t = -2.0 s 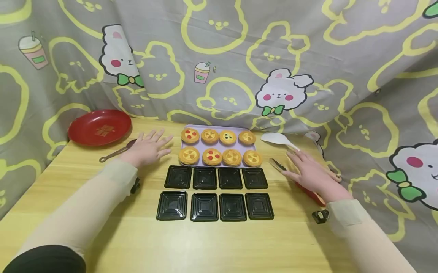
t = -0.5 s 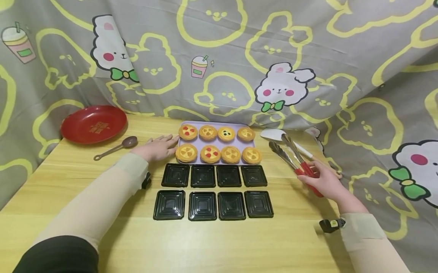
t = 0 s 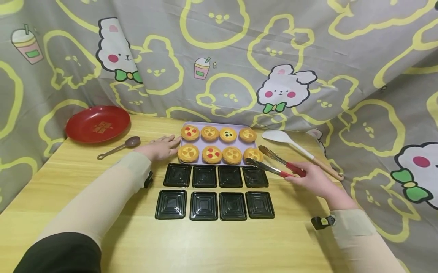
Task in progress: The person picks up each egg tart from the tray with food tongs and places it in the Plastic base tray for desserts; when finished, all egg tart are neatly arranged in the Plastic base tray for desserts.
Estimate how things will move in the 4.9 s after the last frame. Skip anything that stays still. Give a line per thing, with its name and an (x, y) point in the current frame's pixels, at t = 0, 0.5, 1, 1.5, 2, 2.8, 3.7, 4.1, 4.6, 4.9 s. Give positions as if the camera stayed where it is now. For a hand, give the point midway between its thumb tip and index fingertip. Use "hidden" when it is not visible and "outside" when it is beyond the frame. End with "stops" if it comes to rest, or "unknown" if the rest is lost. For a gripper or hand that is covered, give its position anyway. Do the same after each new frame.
metal tongs with red handles: (280, 165) (278, 166) (285, 169) (287, 180) (284, 170) (255, 159) (258, 173) (258, 175) (239, 159) (233, 159)
egg tart with yellow fruit pieces: (253, 156) (253, 156) (258, 158) (258, 170) (255, 174) stops
egg tart with yellow fruit pieces: (232, 155) (232, 155) (232, 155) (232, 155) (232, 155) (232, 154) (230, 169) (229, 173) stops
right hand: (290, 171) (285, 171) (293, 174) (296, 185) (292, 175) (263, 163) (268, 179) (267, 179) (247, 167) (239, 168)

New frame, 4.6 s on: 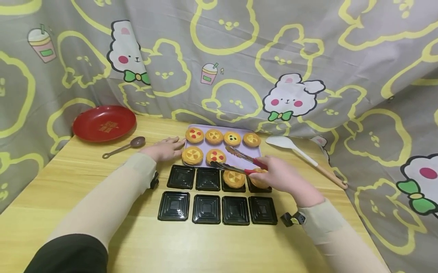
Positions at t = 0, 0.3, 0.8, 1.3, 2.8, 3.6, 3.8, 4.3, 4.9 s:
metal tongs with red handles: (244, 164) (238, 164) (238, 165) (232, 180) (214, 158) (205, 173) (214, 159) (271, 141) (272, 148)
egg tart with red berries: (216, 158) (216, 158) (216, 158) (209, 174) (206, 177) stops
egg tart with yellow fruit pieces: (192, 156) (192, 156) (192, 156) (192, 156) (191, 154) (181, 174) stops
right hand: (251, 172) (244, 173) (243, 170) (241, 187) (220, 166) (213, 178) (220, 163) (275, 145) (277, 153)

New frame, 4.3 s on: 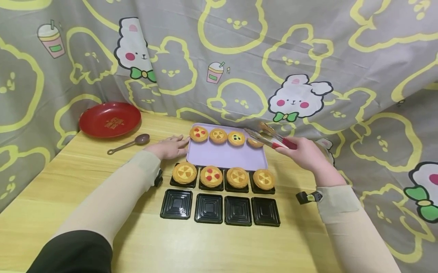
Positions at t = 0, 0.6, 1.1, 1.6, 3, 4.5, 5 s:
metal tongs with red handles: (276, 142) (277, 149) (274, 148) (251, 152) (256, 140) (252, 177) (246, 204)
egg tart with yellow fruit pieces: (255, 141) (256, 140) (257, 140) (219, 140) (177, 203) stops
egg tart with blueberries: (236, 139) (236, 139) (236, 139) (236, 139) (236, 139) (216, 175) (211, 205)
right hand: (280, 146) (282, 154) (280, 150) (258, 156) (260, 144) (262, 180) (255, 206)

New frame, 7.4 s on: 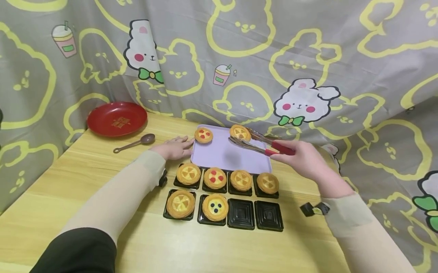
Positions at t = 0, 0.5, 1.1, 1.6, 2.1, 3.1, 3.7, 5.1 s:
metal tongs with red handles: (266, 146) (290, 192) (278, 217) (278, 215) (262, 153) (225, 141) (259, 148) (312, 228)
egg tart with yellow fruit pieces: (240, 134) (250, 183) (244, 209) stops
egg tart with red berries: (203, 136) (203, 136) (203, 136) (203, 136) (203, 136) (204, 135) (229, 137) (271, 213)
right hand: (274, 150) (301, 196) (287, 221) (290, 215) (270, 155) (230, 144) (269, 151) (325, 235)

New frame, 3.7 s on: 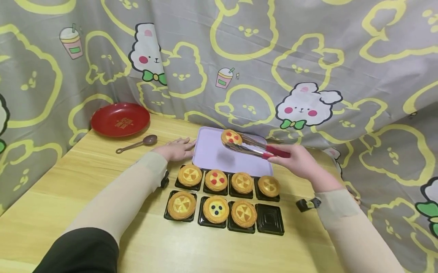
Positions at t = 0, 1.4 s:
metal tongs with red handles: (261, 150) (313, 232)
egg tart with red berries: (231, 139) (272, 215)
right hand: (270, 153) (326, 238)

